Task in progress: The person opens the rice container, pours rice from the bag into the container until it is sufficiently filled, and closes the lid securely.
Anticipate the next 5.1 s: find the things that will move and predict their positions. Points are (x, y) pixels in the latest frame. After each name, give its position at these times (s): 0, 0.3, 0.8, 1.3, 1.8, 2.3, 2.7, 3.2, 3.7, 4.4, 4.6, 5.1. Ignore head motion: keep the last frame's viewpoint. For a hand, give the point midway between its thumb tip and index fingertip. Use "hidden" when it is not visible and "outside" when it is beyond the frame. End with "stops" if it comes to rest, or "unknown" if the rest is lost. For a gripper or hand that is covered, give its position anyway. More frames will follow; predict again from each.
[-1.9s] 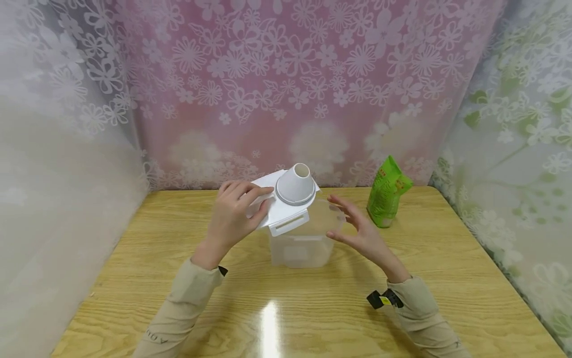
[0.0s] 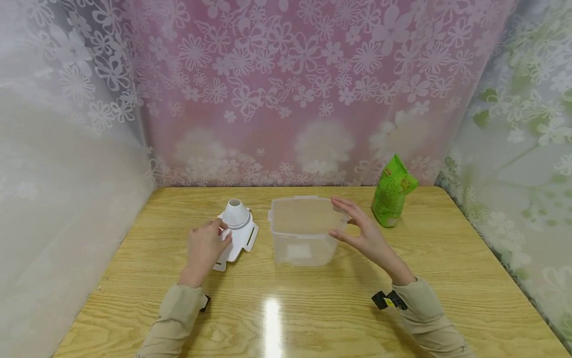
green rice bag: (392, 192) (392, 192) (392, 192) (392, 192) (392, 192) (392, 192) (392, 192) (391, 193) (392, 201) (390, 205) stops
left hand: (233, 231) (235, 227) (271, 207) (293, 210) stops
right hand: (337, 216) (337, 216) (337, 216) (336, 216) (342, 215) (408, 197) (406, 196) (395, 196) (393, 206) stops

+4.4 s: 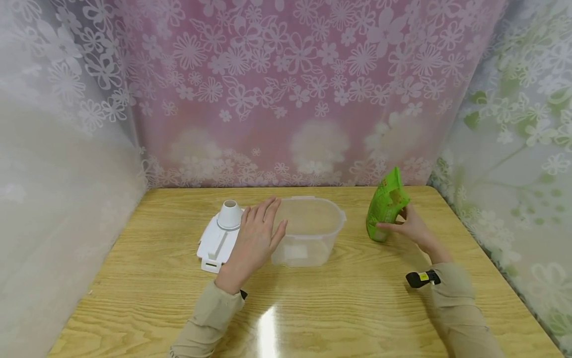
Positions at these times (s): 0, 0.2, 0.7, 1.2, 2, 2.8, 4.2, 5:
green rice bag: (385, 205) (385, 204) (384, 208) (384, 207) (385, 196) (355, 200) (339, 199) (339, 202)
right hand: (390, 209) (389, 208) (390, 208) (386, 217) (384, 204) (369, 207) (363, 200) (366, 200)

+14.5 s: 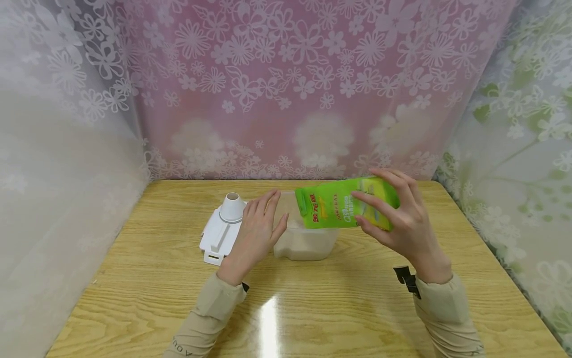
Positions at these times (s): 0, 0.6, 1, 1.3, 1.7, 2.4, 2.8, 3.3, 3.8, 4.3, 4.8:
green rice bag: (347, 203) (351, 198) (349, 201) (352, 200) (354, 199) (355, 198) (350, 202) (346, 208) (366, 189) (376, 195) (374, 210)
right hand: (360, 205) (368, 201) (364, 202) (369, 200) (370, 201) (376, 194) (372, 204) (379, 225) (388, 212) (391, 205) (384, 218)

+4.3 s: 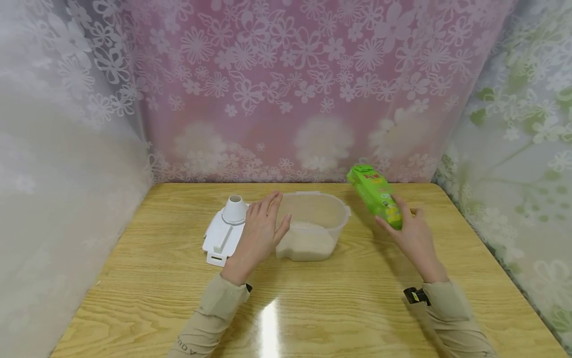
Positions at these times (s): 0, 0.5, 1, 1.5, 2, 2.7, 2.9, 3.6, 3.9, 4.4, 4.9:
white container lid with spout: (228, 233) (228, 233) (228, 233) (228, 233) (228, 233) (228, 233) (228, 233) (228, 233) (230, 231) (229, 226) (229, 214)
green rice bag: (376, 196) (374, 211) (372, 210) (369, 208) (365, 212) (373, 211) stops
left hand: (291, 205) (291, 205) (291, 204) (291, 204) (291, 204) (291, 204) (288, 203) (237, 216) (232, 226) (227, 223) (226, 213)
right hand: (391, 206) (384, 219) (374, 224) (369, 229) (367, 220) (341, 206) (340, 206) (340, 209) stops

